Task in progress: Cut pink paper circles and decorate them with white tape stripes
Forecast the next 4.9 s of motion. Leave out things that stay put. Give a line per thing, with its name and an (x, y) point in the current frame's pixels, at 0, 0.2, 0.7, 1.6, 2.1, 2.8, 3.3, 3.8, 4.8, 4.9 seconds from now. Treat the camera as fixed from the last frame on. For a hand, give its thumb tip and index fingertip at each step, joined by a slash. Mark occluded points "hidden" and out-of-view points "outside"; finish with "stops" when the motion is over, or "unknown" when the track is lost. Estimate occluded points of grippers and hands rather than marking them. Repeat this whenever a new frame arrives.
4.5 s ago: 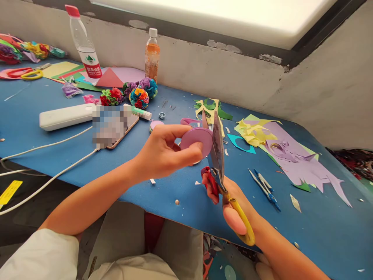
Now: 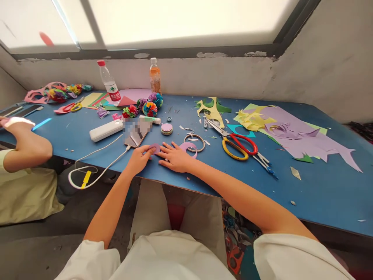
pink paper circle: hidden hidden hidden hidden (177, 142) (178, 145) (179, 150) stops
pink paper circle: (154, 149) (149, 150) (154, 152) (180, 149) (181, 148) (183, 149) (185, 151) (188, 151) (194, 153) (194, 153)
curved pink paper scraps: (186, 151) (197, 155) (251, 160) (246, 157) stops
left hand: (157, 149)/(158, 151) (152, 148)/(154, 150) (158, 150)/(157, 156) (182, 149)/(171, 148) (176, 147)/(171, 145) (179, 144)/(181, 145) (178, 146)/(179, 149) (174, 149)/(180, 148) (168, 149)/(179, 147) (172, 147)/(179, 148)
right hand: (159, 164)/(154, 155) (174, 164)/(165, 157) (223, 161)/(215, 152) (197, 133)/(195, 136) (199, 131)/(196, 132) (181, 143)/(180, 148) (182, 145)/(182, 147) (183, 146)/(184, 145) (192, 149)/(187, 150) (193, 149)/(188, 153)

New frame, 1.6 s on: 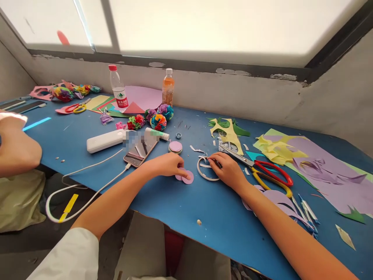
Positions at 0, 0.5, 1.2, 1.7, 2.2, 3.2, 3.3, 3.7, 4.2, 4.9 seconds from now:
pink paper circle: hidden (184, 167) (185, 171) (186, 177) stops
pink paper circle: (187, 177) (188, 176) (192, 177) (194, 181) (197, 182) (204, 183) (204, 184) hidden hidden hidden
left hand: (191, 179)/(177, 173) (183, 174)/(177, 169) (187, 172)/(189, 171) (185, 173)/(186, 176) (180, 175)/(187, 174) (173, 174)/(186, 173) (177, 172)/(186, 174) (183, 174)/(187, 174) (183, 173)/(186, 173) (175, 175)/(177, 173)
right hand: (209, 159)/(206, 160) (212, 157)/(208, 157) (189, 170)/(187, 175) (191, 174)/(191, 175) (192, 174)/(193, 172) (202, 178)/(196, 177) (204, 180)/(196, 182) (202, 190)/(188, 188) (203, 190)/(191, 186) unknown

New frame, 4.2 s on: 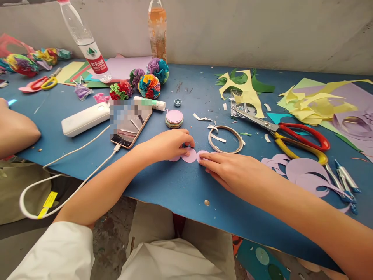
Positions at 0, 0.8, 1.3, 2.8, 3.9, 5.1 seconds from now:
thin roll of white tape: (225, 140) (225, 140) (225, 140) (225, 128) (222, 139) (174, 142)
left hand: (187, 149)/(191, 148) (177, 153)/(180, 149) (179, 153)/(180, 149) (213, 129)/(211, 106) (199, 126)/(196, 118) (158, 147)/(159, 146)

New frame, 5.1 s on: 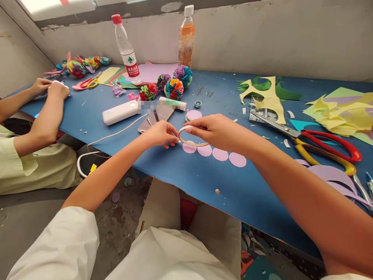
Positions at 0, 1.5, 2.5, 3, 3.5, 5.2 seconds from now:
thin roll of white tape: (195, 136) (191, 140) (223, 146) (241, 152) (277, 164) (265, 161)
left hand: (179, 140)/(180, 140) (182, 142)/(172, 142) (188, 145)/(171, 143) (188, 145)/(170, 143) (186, 144)/(171, 143) (224, 189)/(215, 151)
right hand: (187, 129)/(189, 138) (188, 136)/(182, 139) (220, 142)/(214, 135) (246, 145)/(239, 140) (266, 148)/(264, 147) (254, 153)/(263, 165)

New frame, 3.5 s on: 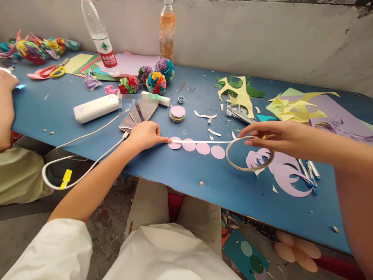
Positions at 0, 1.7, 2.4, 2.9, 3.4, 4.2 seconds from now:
thin roll of white tape: (249, 153) (240, 151) (243, 150) (245, 149) (250, 149) (247, 147)
left hand: (171, 140)/(156, 139) (207, 180)/(198, 145) (227, 188)/(219, 151) (233, 187)/(221, 153) (234, 189)/(223, 152) (222, 160)/(216, 149)
right hand: (241, 140)/(239, 138) (231, 145)/(238, 155) unknown

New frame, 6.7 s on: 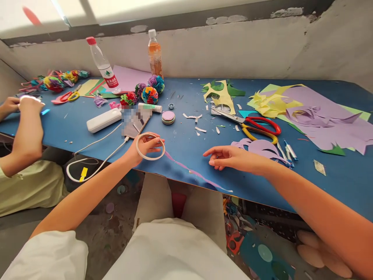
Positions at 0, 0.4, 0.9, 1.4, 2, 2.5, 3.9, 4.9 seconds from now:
thin roll of white tape: (150, 146) (156, 137) (154, 134) (158, 125) (160, 126) (165, 129) (164, 129) (174, 131)
pink paper circle: (213, 184) (209, 180) (206, 172) (209, 160) hidden hidden hidden (216, 168)
pink paper circle: (196, 174) (194, 169) (194, 161) (196, 152) hidden hidden hidden (202, 159)
pink paper circle: (182, 166) (180, 160) (182, 154) (184, 144) (184, 147) hidden hidden (190, 153)
pink paper circle: (169, 156) (169, 152) (170, 147) (174, 138) (173, 141) (172, 146) (177, 147) (179, 148)
left hand: (163, 137)/(159, 138) (163, 133)/(160, 136) (161, 128)/(160, 135) (160, 124)/(162, 133) (161, 127)/(161, 136) (163, 130)/(157, 138) (165, 139)/(170, 138) (174, 148)/(175, 145)
right hand: (207, 163)/(201, 159) (195, 179)/(192, 162) (208, 164)/(202, 155) (211, 154)/(205, 153) (186, 148)/(180, 142) (172, 156)/(169, 143) (176, 152)/(174, 146) (181, 137)/(181, 137)

